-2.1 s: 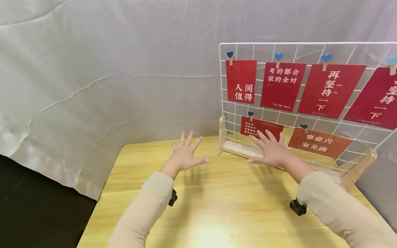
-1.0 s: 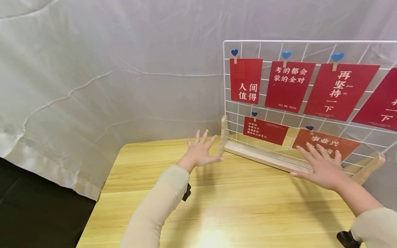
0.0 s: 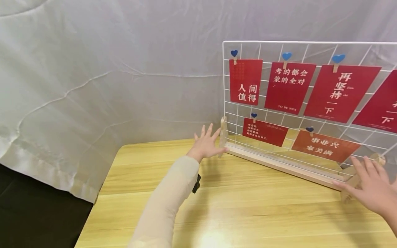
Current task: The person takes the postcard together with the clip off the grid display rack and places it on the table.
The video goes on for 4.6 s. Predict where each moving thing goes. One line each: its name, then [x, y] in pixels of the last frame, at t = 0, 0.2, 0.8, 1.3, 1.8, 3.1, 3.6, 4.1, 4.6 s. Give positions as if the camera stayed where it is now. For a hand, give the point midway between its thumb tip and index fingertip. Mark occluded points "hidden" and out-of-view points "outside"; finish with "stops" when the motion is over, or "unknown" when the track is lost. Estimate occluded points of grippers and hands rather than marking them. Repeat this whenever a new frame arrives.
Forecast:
right hand: [344, 168] [351, 169] [368, 169] [367, 161] [370, 159] [367, 157] stops

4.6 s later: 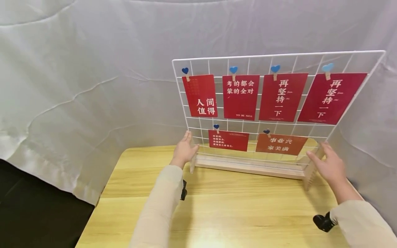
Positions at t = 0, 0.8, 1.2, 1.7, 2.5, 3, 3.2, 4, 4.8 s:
left hand: [196, 138] [195, 139] [195, 139] [195, 138] [194, 138] [193, 134] [193, 131] [193, 116] [186, 90]
right hand: [316, 146] [316, 145] [316, 145] [316, 145] [317, 146] [296, 146] [284, 144] [256, 133] [237, 120]

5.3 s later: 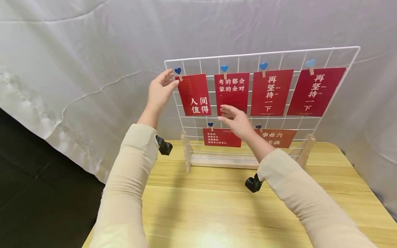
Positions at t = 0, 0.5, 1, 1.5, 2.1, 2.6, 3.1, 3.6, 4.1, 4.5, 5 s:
red postcard reading 人间值得: [194, 95] [194, 95] [194, 95] [192, 97] [191, 100] [194, 104] [201, 110] [204, 119] [213, 131] [222, 137] [231, 147]
dark blue heart clip: [179, 73] [179, 73] [179, 73] [180, 74] [180, 74] [180, 73] [179, 75] [180, 94] [182, 113] [186, 126] [189, 144]
left hand: [176, 75] [178, 70] [180, 69] [182, 70] [180, 71] [180, 69] [178, 72] [179, 91] [182, 110] [186, 123] [189, 141]
right hand: [220, 112] [215, 109] [210, 108] [205, 109] [205, 110] [209, 114] [215, 120] [219, 129] [227, 140] [236, 145] [246, 153]

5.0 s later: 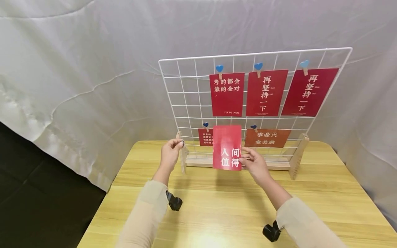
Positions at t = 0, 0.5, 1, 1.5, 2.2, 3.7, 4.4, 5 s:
red postcard reading 人间值得: [227, 147] [237, 158] [251, 168] [266, 178] [284, 192] [286, 198] stops
dark blue heart clip: [184, 145] [182, 159] [180, 171] [180, 180] [182, 189] [185, 192] stops
left hand: [184, 142] [182, 155] [181, 168] [182, 176] [183, 185] [185, 189] [180, 181] [186, 164]
right hand: [241, 153] [251, 162] [266, 172] [279, 182] [296, 195] [304, 203] [300, 194] [280, 171]

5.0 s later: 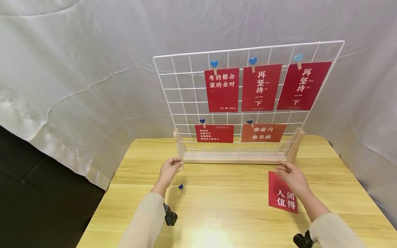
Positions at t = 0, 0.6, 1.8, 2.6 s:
left hand: [183, 160] [192, 135] [206, 81] [216, 64]
right hand: [277, 165] [260, 138] [244, 105] [239, 97]

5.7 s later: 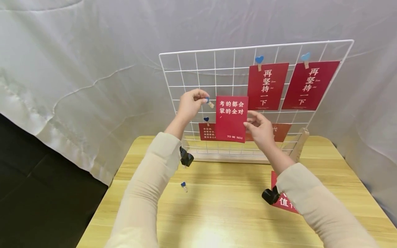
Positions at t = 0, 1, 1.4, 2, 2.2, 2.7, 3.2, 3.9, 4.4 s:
red postcard reading 考的都会 蒙的全对: [231, 119] [240, 141] [243, 151] [247, 165] [248, 169] [252, 177] [253, 182] [254, 187] [252, 187]
sky blue heart clip: [208, 102] [204, 132] [198, 144] [191, 163] [187, 167] [182, 178] [178, 189] [179, 194] [180, 193]
left hand: [209, 98] [204, 127] [200, 141] [192, 159] [188, 164] [183, 175] [179, 185] [180, 191] [180, 191]
right hand: [246, 117] [255, 137] [258, 147] [261, 161] [263, 164] [265, 171] [267, 177] [268, 182] [268, 183]

